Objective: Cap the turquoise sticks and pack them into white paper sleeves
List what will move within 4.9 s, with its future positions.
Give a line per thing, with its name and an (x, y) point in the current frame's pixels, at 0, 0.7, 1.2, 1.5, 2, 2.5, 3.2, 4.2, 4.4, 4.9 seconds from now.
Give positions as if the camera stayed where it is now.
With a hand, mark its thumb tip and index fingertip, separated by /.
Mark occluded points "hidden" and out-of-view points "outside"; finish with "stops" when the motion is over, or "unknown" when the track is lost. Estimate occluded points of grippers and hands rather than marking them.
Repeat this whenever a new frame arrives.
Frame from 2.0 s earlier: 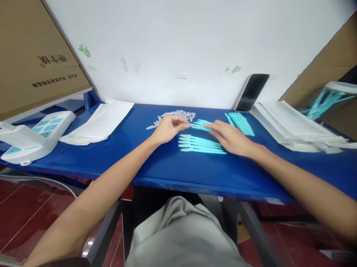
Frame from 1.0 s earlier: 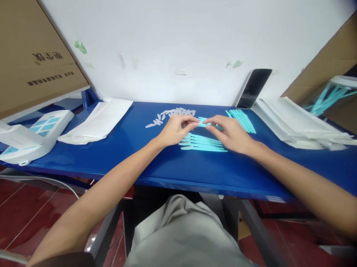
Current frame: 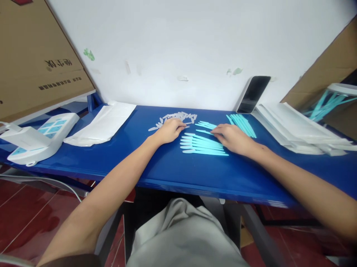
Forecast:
turquoise stick: (210, 133) (216, 120) (210, 128) (210, 128) (210, 128) (208, 136) hidden hidden hidden hidden
turquoise stick: hidden hidden hidden hidden hidden (209, 127) (212, 134) (210, 127) (211, 127) (208, 136)
translucent cap: (186, 127) (186, 128) (193, 124) (193, 125) (195, 123) (192, 131) hidden hidden hidden hidden
translucent cap: hidden hidden hidden hidden hidden (184, 126) (186, 120) (193, 126) (194, 127) (193, 131)
left hand: (185, 127)/(188, 129) (184, 128)/(185, 129) (193, 124)/(195, 126) (194, 124)/(195, 127) (194, 123)/(197, 118) (184, 127)/(181, 130) (185, 120)/(186, 121) (194, 127)/(194, 127) (196, 128)/(197, 129) (186, 123)/(189, 118)
right hand: (215, 134)/(209, 135) (219, 123)/(214, 122) (214, 129)/(208, 127) (216, 128)/(210, 127) (209, 129)/(202, 128) (216, 130)/(209, 128) (217, 134)/(214, 136) (216, 129)/(215, 129) (215, 129)/(211, 128) (205, 133)/(201, 132)

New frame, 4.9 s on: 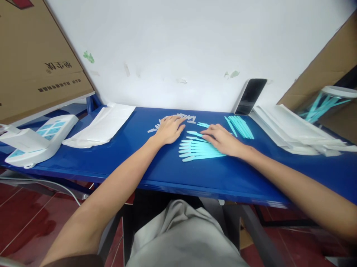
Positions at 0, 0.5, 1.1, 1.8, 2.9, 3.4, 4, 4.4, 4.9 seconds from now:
translucent cap: hidden hidden (187, 121) (194, 124) (198, 128) (204, 127) (192, 129) stops
left hand: (185, 125)/(187, 120) (187, 130)/(194, 122) (184, 125)/(186, 126) (193, 126)/(193, 125) (197, 130)/(197, 130) (205, 129)/(204, 126) (179, 125)/(181, 120) (180, 127)/(189, 125) (183, 123)/(184, 124)
right hand: (204, 134)/(200, 133) (217, 133)/(211, 133) (217, 131)/(212, 132) (217, 127)/(215, 129) (217, 128)/(215, 132) (213, 129)/(210, 131) (217, 128)/(210, 125) (221, 128)/(213, 129) (216, 126)/(211, 126)

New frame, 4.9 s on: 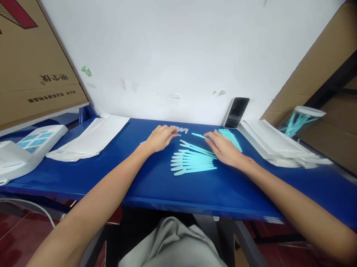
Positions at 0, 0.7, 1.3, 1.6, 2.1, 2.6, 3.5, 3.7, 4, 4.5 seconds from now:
turquoise stick: (205, 138) (204, 135) (204, 136) (206, 132) (213, 129) (214, 128) (217, 128) (217, 128) (211, 134) (207, 138)
translucent cap: (178, 135) (187, 132) (188, 136) (192, 140) (189, 131) (187, 124) (208, 156) (205, 141) (191, 133) (192, 138)
left hand: (175, 136)/(177, 136) (189, 136)/(188, 132) (190, 139)/(188, 138) (192, 142)/(194, 144) (186, 135)/(188, 137) (190, 127)/(186, 130) (209, 159)/(207, 157) (203, 144)/(199, 146) (191, 133)/(184, 143) (193, 135)/(181, 145)
right hand: (207, 140)/(202, 139) (207, 138)/(202, 133) (208, 139)/(202, 135) (208, 136)/(202, 132) (215, 133)/(211, 131) (216, 133)/(211, 129) (218, 132)/(213, 127) (217, 132)/(213, 128) (213, 138)/(208, 135) (211, 141)/(204, 137)

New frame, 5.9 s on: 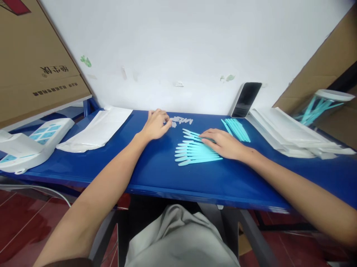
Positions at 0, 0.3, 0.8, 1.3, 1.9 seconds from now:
bunch of capped turquoise sticks: (197, 150) (197, 150) (196, 144) (202, 146) (202, 138)
left hand: (171, 121)/(169, 125) (186, 134)/(186, 118) (195, 147)/(192, 141) (200, 151)/(195, 145) (198, 148)/(192, 137)
right hand: (202, 140)/(197, 138) (198, 161)/(194, 135) (203, 148)/(196, 142) (206, 152)/(204, 152) (197, 148)/(196, 146)

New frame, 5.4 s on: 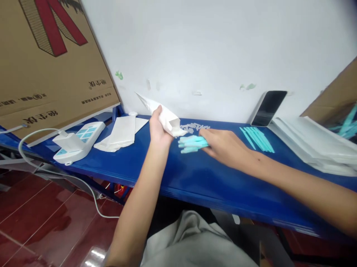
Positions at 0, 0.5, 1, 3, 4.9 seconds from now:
bunch of capped turquoise sticks: (200, 143) (211, 127) (204, 124) hidden hidden
white paper sleeve: (162, 115) (179, 131) (181, 139) (347, 134) (331, 138)
white paper sleeve: (123, 131) (123, 131) (123, 131) (120, 130) (136, 131)
left hand: (165, 99)/(171, 105) (187, 122)/(183, 117) (178, 129)/(193, 123) (149, 125)/(141, 122) (156, 117)/(155, 126)
right hand: (203, 145)/(203, 143) (219, 129)/(210, 128) (193, 117)/(200, 110) outside (250, 138)/(254, 137)

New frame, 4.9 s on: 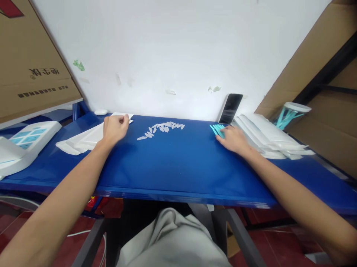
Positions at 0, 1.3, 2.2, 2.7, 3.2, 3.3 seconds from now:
white paper sleeve: (102, 132) (110, 130) stops
bunch of uncapped turquoise sticks: (218, 131) (187, 145) stops
left hand: (126, 117)/(127, 126) (173, 127)/(175, 126) (177, 141)/(172, 140) (179, 145)/(169, 141) (181, 144)/(174, 141) (180, 144)/(173, 141)
right hand: (217, 134)/(220, 134) (193, 151)/(184, 148) (194, 154)/(185, 155) (196, 155)/(186, 159) (192, 156)/(186, 159) (192, 157)/(187, 160)

